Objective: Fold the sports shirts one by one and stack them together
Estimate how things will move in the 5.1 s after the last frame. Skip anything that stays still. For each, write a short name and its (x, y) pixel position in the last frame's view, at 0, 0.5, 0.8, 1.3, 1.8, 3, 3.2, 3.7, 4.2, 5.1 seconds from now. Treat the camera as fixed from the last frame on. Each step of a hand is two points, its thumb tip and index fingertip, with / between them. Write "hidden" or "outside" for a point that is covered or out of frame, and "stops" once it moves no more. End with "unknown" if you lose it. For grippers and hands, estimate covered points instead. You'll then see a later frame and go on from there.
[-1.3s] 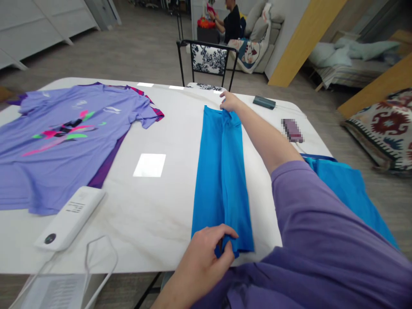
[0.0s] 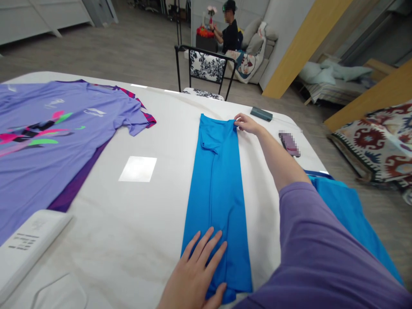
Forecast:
bright blue sports shirt: (217, 193) (218, 191) (217, 195) (218, 196) (216, 194) (217, 198) (220, 197) (225, 216) (227, 217) outside
left hand: (216, 282)/(230, 243) (217, 282)/(230, 242) (221, 284)/(233, 247) (217, 281)/(231, 245) (209, 148)/(202, 147) (229, 151)/(226, 134) (229, 202)/(230, 181) (214, 306)/(214, 284) outside/(213, 298) unknown
right hand: (232, 125)/(234, 122) (213, 134)/(216, 130) (206, 149)/(204, 150) (232, 126)/(233, 125) (234, 125)/(234, 125) (241, 118)/(238, 120) (237, 158)/(235, 156) (251, 307)/(248, 287) (266, 299)/(258, 289) unknown

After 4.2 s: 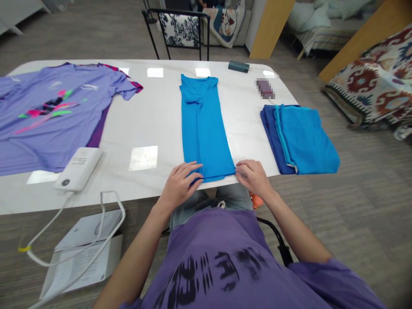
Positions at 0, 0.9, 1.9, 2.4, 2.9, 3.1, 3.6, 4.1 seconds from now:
bright blue sports shirt: (204, 128) (210, 176) (206, 143) (215, 115) (392, 59) (353, 123) (306, 146) hidden
left hand: (200, 181)/(204, 178) (204, 230)/(227, 210) (190, 108)/(179, 106) (208, 78)/(194, 63) outside (378, 44)/(372, 34) (249, 112)/(240, 98) (64, 137)/(66, 139)
right hand: (238, 174)/(233, 171) (266, 211)/(254, 212) (217, 112)/(227, 109) (241, 83)/(242, 82) outside outside (297, 134)/(300, 121) (195, 111)/(195, 109)

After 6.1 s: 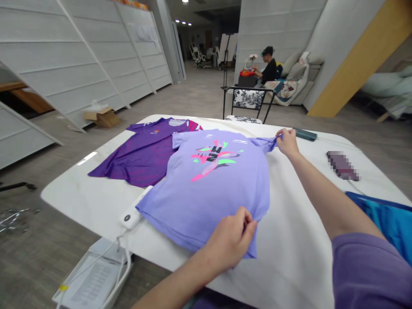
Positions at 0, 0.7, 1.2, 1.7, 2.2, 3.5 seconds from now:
lavender printed sports shirt: (209, 179) (302, 224) (262, 212) (255, 201) (266, 208) (255, 215)
left hand: (256, 223)/(253, 226) (240, 160)/(237, 153) (222, 150)/(217, 144) (221, 146)/(218, 139) (220, 259)/(218, 247) (208, 164)/(211, 158)

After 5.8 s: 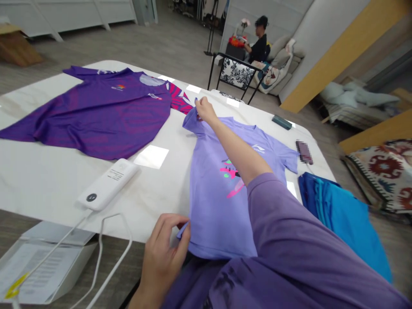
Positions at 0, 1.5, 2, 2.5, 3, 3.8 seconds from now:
lavender printed sports shirt: (229, 185) (248, 196) (241, 188) (238, 190) (243, 189) (233, 183)
left hand: (185, 225)/(187, 223) (236, 228)/(242, 203) (228, 222)/(232, 196) (281, 265)/(283, 246) (289, 265)/(292, 263) (229, 240)/(236, 225)
right hand: (187, 96)/(193, 103) (233, 122)/(237, 125) (232, 116)/(234, 115) (290, 153)/(294, 152) (292, 149)/(293, 147) (237, 113)/(240, 112)

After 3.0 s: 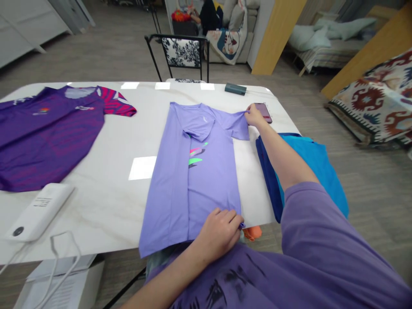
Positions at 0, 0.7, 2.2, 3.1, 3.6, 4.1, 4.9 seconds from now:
lavender printed sports shirt: (193, 172) (175, 169) (181, 172) (176, 175) (170, 178) (177, 179) (175, 176)
left hand: (237, 228)/(240, 226) (159, 227)/(162, 211) (166, 225)/(169, 215) (160, 226)/(161, 216) (156, 238)/(156, 225) (149, 244)/(170, 233) (154, 133)/(147, 149)
right hand: (242, 115)/(244, 111) (172, 95)/(176, 93) (200, 105)/(202, 103) (174, 119)/(175, 119) (175, 169)/(178, 157) (209, 240)/(192, 229) (192, 141)/(198, 143)

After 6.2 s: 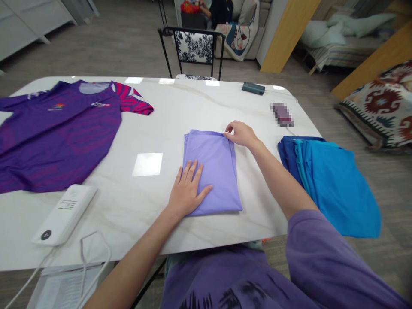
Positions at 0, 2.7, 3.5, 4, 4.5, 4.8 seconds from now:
lavender printed sports shirt: (212, 172) hidden hidden hidden (287, 163) (287, 163)
dark purple sports shirt with pink sleeve: (55, 136) (55, 136) (55, 136) (72, 139) (132, 147) (194, 166)

